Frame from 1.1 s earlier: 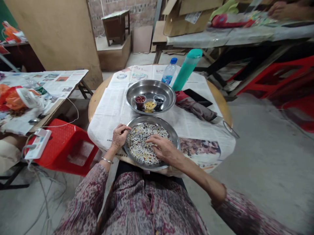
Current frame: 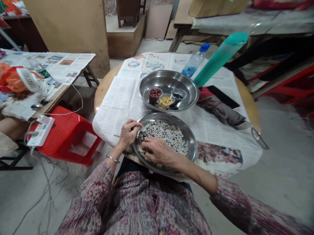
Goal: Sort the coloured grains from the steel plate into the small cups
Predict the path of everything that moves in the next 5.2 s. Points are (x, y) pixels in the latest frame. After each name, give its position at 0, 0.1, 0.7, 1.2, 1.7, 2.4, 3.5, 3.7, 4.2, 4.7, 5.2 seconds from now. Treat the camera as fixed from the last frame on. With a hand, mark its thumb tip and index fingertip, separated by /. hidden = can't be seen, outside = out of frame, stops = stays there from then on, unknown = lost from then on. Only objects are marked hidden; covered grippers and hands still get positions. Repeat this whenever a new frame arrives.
right hand: (146, 151)/(144, 152) (156, 150)/(154, 153) (158, 148)/(154, 150) (162, 148)/(153, 148) (156, 139)/(152, 139) (168, 137)/(164, 134) (164, 146)/(156, 146) (159, 137)/(159, 129) (142, 144)/(137, 145) (166, 132)/(163, 127) (159, 160)/(156, 163)

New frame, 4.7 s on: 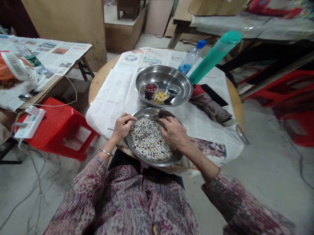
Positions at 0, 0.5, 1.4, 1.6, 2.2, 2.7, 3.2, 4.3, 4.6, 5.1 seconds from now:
right hand: (159, 126)/(156, 121) (151, 153)/(148, 156) (136, 135)/(134, 134) (154, 137)/(152, 141) (160, 132)/(162, 127) (156, 158)/(153, 161) (150, 129)/(145, 123) (147, 141)/(144, 143) (158, 148)/(157, 150) (159, 120)/(155, 121)

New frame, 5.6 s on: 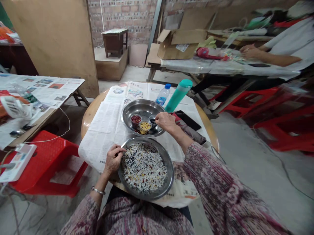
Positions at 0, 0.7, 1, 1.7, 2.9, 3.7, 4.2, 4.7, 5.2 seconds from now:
right hand: (158, 120)/(155, 120) (154, 123)/(153, 125) (140, 183)/(142, 188) (136, 175)/(135, 176) (146, 169)/(144, 172) (146, 161)/(145, 151) (134, 174)/(129, 175) (149, 158)/(146, 153) (148, 183)/(144, 186)

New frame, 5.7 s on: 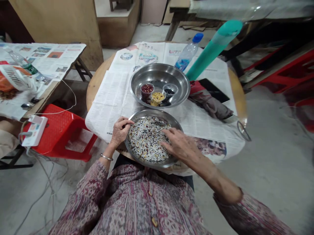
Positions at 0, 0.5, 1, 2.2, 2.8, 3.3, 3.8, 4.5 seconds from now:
left hand: (129, 124)/(134, 124) (128, 125)/(133, 125) (131, 126)/(135, 123) (167, 143)/(171, 145) (163, 155)/(169, 152) (146, 128)/(148, 131) (159, 143)/(162, 141) (158, 152)/(162, 154)
right hand: (163, 141)/(160, 134) (142, 141)/(135, 141) (169, 140)/(167, 141) (174, 144)/(172, 132) (176, 143)/(173, 132) stops

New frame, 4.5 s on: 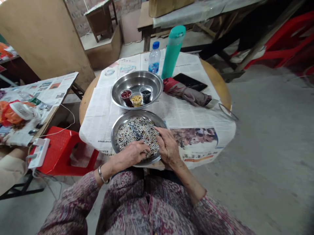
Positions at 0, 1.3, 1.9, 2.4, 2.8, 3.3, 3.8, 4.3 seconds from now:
left hand: (146, 152)/(150, 153) (143, 130)/(153, 128) (130, 132)/(133, 129) (141, 135)/(145, 137) (146, 150)/(146, 138) (132, 130)/(132, 124) (140, 147)/(147, 147) (131, 147)/(130, 135)
right hand: (157, 137)/(153, 128) (158, 137)/(153, 128) (157, 137)/(153, 128) (152, 139)/(149, 132) (156, 139)/(152, 141) stops

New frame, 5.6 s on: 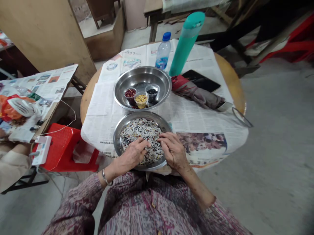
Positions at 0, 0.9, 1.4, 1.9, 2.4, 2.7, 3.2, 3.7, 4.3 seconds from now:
left hand: (144, 149)/(150, 147) (151, 158)/(152, 151) (137, 139)/(140, 141) (125, 95)/(129, 95) (128, 92)/(130, 95) (138, 118)/(140, 120) (134, 134)/(137, 133) (144, 144)/(148, 143) (140, 135)/(146, 135)
right hand: (162, 143)/(155, 142) (163, 143)/(158, 144) (162, 142)/(157, 144) (161, 143)/(156, 143) (162, 143)/(157, 143) (162, 143)/(156, 143) (162, 143)/(156, 144) (163, 143)/(156, 135) (163, 143)/(158, 133)

